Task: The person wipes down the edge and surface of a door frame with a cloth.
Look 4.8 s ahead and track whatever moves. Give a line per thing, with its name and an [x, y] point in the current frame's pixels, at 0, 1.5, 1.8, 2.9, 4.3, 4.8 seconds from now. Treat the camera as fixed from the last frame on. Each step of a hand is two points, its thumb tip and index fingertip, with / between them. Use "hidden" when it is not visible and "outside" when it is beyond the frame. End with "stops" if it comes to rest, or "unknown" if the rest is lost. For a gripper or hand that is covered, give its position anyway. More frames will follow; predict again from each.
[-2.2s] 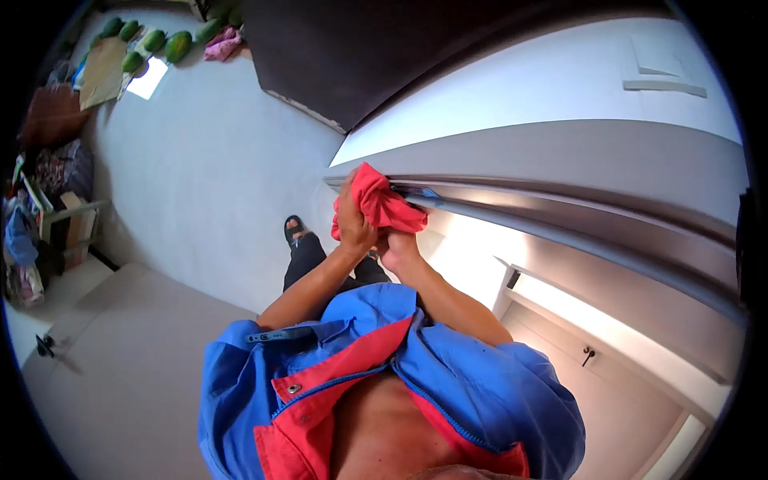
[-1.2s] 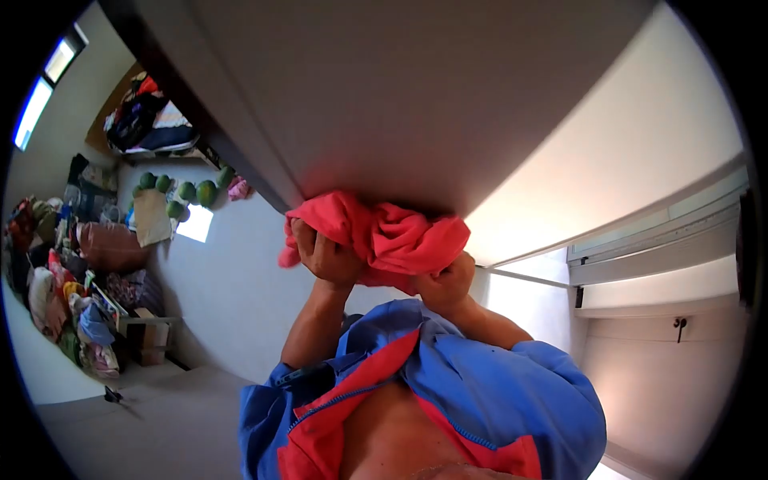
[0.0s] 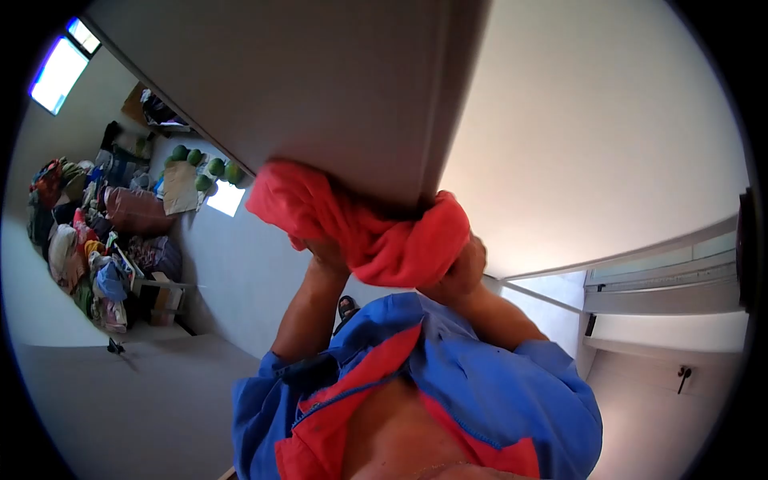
red cloth: [360, 228] [252, 191] [284, 200] [383, 208] [250, 176] [255, 187]
left hand: [365, 212]/[332, 180] [264, 181]/[250, 152] [296, 182]/[281, 155] [416, 226]/[380, 175] [278, 167]/[234, 130] [271, 185]/[258, 159]
right hand: [410, 243]/[427, 231] [272, 206]/[266, 187] [326, 210]/[343, 192] [416, 224]/[439, 166] [281, 197]/[294, 180] [256, 196]/[273, 177]

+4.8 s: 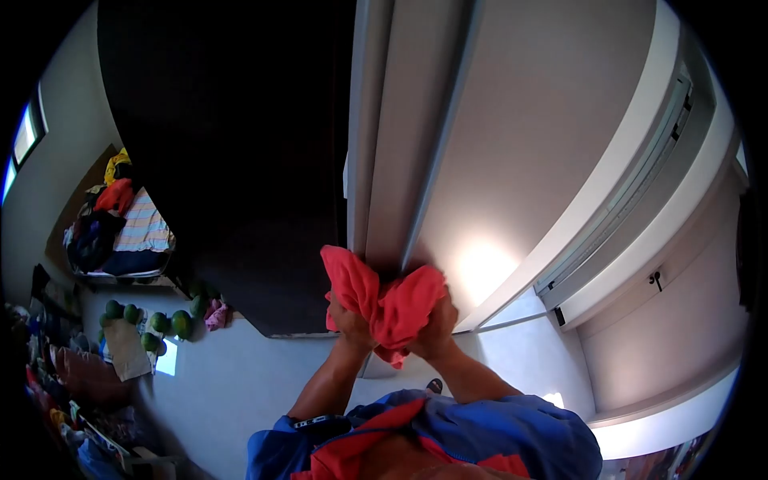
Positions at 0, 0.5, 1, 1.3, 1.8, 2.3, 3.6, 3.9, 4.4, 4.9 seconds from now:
red cloth: [383, 300] [379, 295] [484, 267] [525, 242] [506, 260] [493, 267] [414, 211] [458, 93] [544, 132] [516, 305]
left hand: [393, 295]/[376, 274] [377, 273]/[357, 257] [489, 240]/[470, 216] [529, 230]/[525, 207] [512, 251]/[508, 230] [486, 257]/[466, 238] [418, 181]/[387, 132] [440, 58]/outside [573, 87]/[585, 44] [524, 309]/[525, 278]
right hand: [390, 306]/[416, 281] [393, 298]/[414, 281] [504, 276]/[527, 259] [542, 227]/[542, 208] [511, 252]/[508, 229] [513, 250]/[522, 224] [448, 210]/[476, 177] [506, 83]/[549, 49] [612, 92]/[641, 93] [525, 307]/[529, 288]

